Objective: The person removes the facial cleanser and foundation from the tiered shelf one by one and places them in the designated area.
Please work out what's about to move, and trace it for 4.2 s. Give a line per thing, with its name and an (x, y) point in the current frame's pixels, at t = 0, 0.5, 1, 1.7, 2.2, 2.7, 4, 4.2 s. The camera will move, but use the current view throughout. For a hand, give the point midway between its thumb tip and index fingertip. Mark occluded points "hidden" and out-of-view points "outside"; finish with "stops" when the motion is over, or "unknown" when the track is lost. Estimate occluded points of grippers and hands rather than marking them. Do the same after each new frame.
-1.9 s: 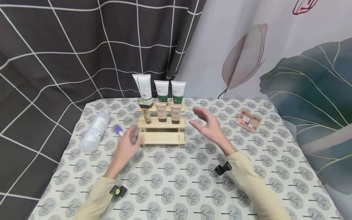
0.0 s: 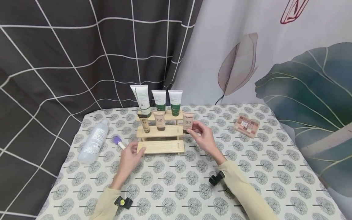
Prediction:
beige BB cream tube: (188, 122) (205, 124) (221, 129) (229, 143) (227, 150) (227, 152) stops
right hand: (191, 128) (208, 130) (223, 136) (234, 151) (232, 158) (234, 160) (220, 134) (213, 130)

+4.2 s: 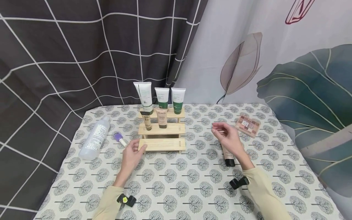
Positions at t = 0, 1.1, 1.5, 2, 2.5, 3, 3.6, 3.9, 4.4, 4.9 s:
beige BB cream tube: (162, 118) (162, 118) (161, 118) (161, 119) (171, 119) (183, 121) (201, 129) (207, 135) (213, 147) (215, 151)
right hand: (215, 129) (171, 122) (165, 123) (165, 124) (173, 126) (186, 128) (203, 136) (210, 143) (218, 155) (219, 158)

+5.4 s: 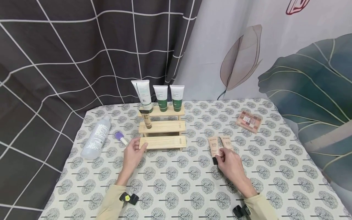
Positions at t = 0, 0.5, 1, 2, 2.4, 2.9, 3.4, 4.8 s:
small gold and black foundation tube: (146, 119) (146, 119) (146, 119) (146, 119) (146, 119) (147, 119) (148, 118) (184, 116)
right hand: (221, 154) (220, 154) (217, 145) (168, 123) (154, 123) (149, 124) (150, 126) (185, 124)

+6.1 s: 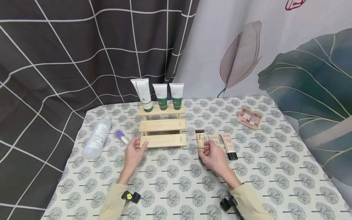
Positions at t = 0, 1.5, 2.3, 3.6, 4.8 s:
small gold and black foundation tube: (200, 141) (201, 148) stops
white and green facial cleanser tube: (177, 96) (177, 96) (177, 96) (178, 95) (210, 98)
right hand: (204, 150) (204, 134) (188, 109) (181, 103) (210, 106)

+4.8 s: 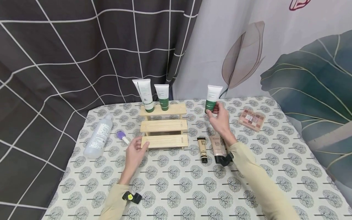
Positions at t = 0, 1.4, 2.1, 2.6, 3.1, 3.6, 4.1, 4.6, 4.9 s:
white and green facial cleanser tube: (212, 98) (229, 113) (227, 116) (225, 120) (223, 121) (223, 121) (227, 125) stops
right hand: (212, 107) (231, 123) (229, 126) (228, 127) (227, 127) (228, 123) (218, 114) (202, 108) (191, 105)

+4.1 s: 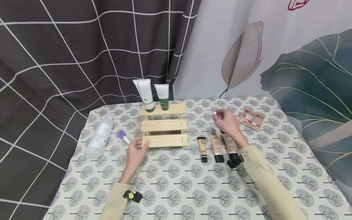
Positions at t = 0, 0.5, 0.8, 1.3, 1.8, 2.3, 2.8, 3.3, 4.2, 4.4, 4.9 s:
white and green facial cleanser tube: (163, 97) (163, 97) (163, 97) (163, 97) (163, 96) (164, 95) (169, 91) (178, 88) (198, 95) (203, 98) (210, 105)
right hand: (218, 114) (202, 108) (191, 105) (174, 104) (167, 104) (166, 104) (171, 102) (180, 100) (201, 105) (205, 107) (213, 115)

